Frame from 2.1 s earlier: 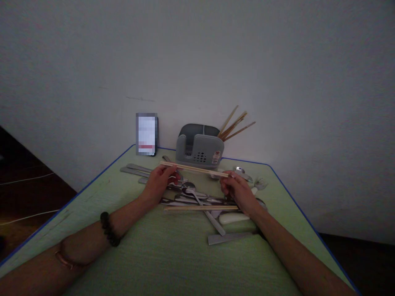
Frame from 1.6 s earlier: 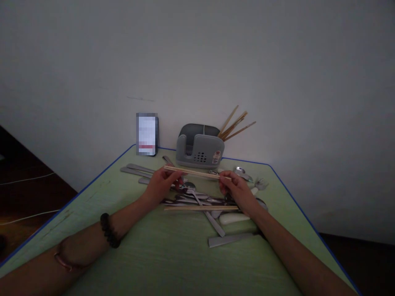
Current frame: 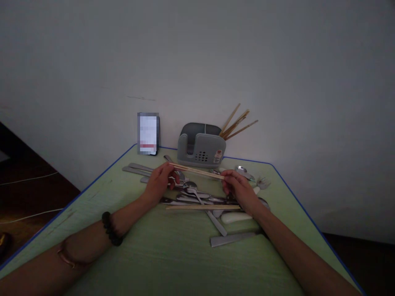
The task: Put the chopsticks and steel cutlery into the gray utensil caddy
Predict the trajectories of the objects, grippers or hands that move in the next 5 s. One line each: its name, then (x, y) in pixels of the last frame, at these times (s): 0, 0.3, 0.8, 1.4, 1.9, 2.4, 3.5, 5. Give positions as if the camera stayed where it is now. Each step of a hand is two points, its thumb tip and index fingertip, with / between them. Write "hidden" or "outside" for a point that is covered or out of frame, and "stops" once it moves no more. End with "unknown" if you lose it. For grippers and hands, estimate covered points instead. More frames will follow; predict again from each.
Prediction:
left hand: (175, 165)/(180, 170) (175, 165)/(180, 169) (174, 166)/(184, 167) (181, 164)/(176, 165) (173, 160)/(173, 164) (178, 162)/(175, 165) stops

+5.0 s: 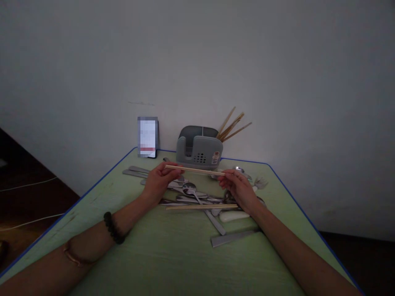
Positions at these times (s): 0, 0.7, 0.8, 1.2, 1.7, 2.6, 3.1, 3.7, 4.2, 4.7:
pair of pale wooden chopsticks: (195, 170) (205, 78) (209, 86) (202, 119) (238, 110) (246, 101) (235, 103) (211, 121) (221, 121) (221, 121)
left hand: (181, 169)/(177, 165) (191, 115)/(190, 115) (191, 114)/(192, 116) (189, 130)/(185, 130) (180, 124)/(179, 126) (191, 142)/(196, 147) (187, 156)/(193, 134) (190, 154)/(198, 134) (191, 156)/(198, 134) (194, 159)/(196, 138)
right hand: (225, 173)/(223, 173) (218, 132)/(209, 141) (224, 135)/(211, 143) (220, 143)/(213, 149) (230, 129)/(224, 132) (272, 93)/(258, 99) (240, 114)/(236, 113) (216, 120)/(212, 107) (226, 170)/(221, 156) (213, 188)/(212, 190)

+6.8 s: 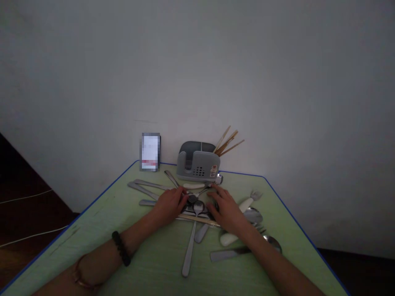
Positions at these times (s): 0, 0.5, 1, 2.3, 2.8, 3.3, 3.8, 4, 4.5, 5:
pair of light wooden chopsticks: (197, 219) (197, 219) (197, 215) (206, 190) (209, 192) (207, 184) (201, 183) (198, 183) (198, 188) (208, 172)
left hand: (187, 194)/(185, 195) (192, 205)/(190, 196) (188, 200)/(189, 199) (191, 196)/(191, 194) (191, 198)/(195, 195) (183, 186)/(183, 181) (176, 175)/(174, 178) (174, 174)/(177, 182) (174, 175)/(175, 181) (178, 177)/(179, 181)
right hand: (209, 202)/(206, 194) (211, 201)/(209, 188) (200, 216)/(206, 218) (217, 191)/(214, 194) (224, 184)/(218, 192) (229, 182)/(230, 187) (218, 188)/(216, 189) (215, 192)/(213, 193) (210, 198)/(209, 201) (213, 194)/(212, 195)

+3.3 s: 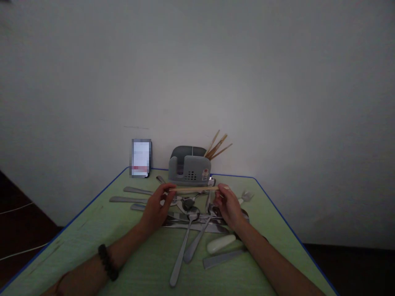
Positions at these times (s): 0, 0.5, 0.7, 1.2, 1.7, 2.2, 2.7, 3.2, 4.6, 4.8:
pair of light wooden chopsticks: (195, 189) (190, 188) (186, 189) (186, 194) (196, 178) (217, 191) (214, 194) (207, 194) (200, 193) (199, 194)
left hand: (174, 192)/(174, 187) (166, 182)/(165, 184) (164, 181)/(167, 188) (164, 181)/(165, 187) (168, 183)/(170, 188) (175, 190)/(177, 195) (186, 209)/(186, 211) (183, 205)/(184, 202) (180, 199)/(179, 199) (180, 201)/(179, 202)
right hand: (218, 185)/(220, 190) (208, 192)/(207, 193) (206, 197)/(203, 197) (201, 203)/(200, 205) (203, 199)/(202, 199) (202, 202)/(203, 202) (202, 201)/(201, 206) (211, 191)/(208, 201) (216, 185)/(214, 194) (216, 185)/(213, 194)

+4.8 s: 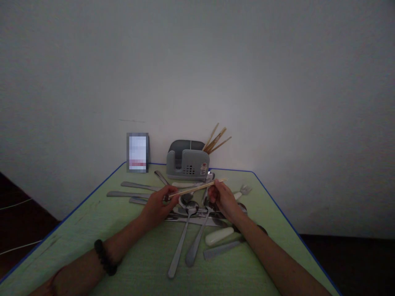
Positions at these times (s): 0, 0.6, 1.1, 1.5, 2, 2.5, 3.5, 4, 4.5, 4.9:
pair of light wooden chopsticks: (197, 187) (217, 162) (203, 129) (195, 134) (198, 141) (202, 146) stops
small white-handled fork: (188, 185) (188, 185) (188, 185) (188, 185) (188, 185) (188, 185) (190, 190) (189, 196) (183, 195) (186, 198)
left hand: (179, 195)/(177, 195) (175, 186)/(179, 186) (179, 195)/(182, 195) (179, 196)/(182, 197) (179, 198)/(181, 199) (179, 201)/(182, 201) (179, 202)/(182, 199) (182, 205)/(185, 199) (179, 199)/(181, 195) (179, 201)/(186, 198)
right hand: (215, 179)/(212, 188) (227, 157)/(221, 162) (201, 114)/(204, 123) (188, 124)/(191, 128) (198, 131)/(200, 121) (203, 197)/(199, 188) (203, 200)/(202, 202) (203, 202)/(200, 188) (203, 201)/(202, 198) (202, 200)/(197, 191)

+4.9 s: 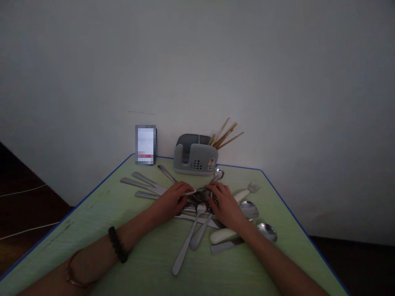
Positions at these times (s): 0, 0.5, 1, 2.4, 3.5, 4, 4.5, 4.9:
small white-handled fork: (194, 192) (195, 190) (197, 187) (198, 188) (197, 189) (196, 185) (203, 191) (200, 184)
left hand: (186, 195)/(194, 193) (189, 193)/(193, 189) (188, 188)/(185, 181) (189, 189)/(187, 191) (189, 189)/(186, 191) (186, 186)/(184, 178) (189, 190)/(192, 184) (188, 191)/(195, 184)
right hand: (210, 196)/(205, 187) (210, 193)/(208, 184) (214, 189)/(209, 190) (211, 190)/(207, 193) (209, 191)/(206, 198) (211, 190)/(205, 188) (214, 193)/(211, 203) (209, 207)/(201, 196)

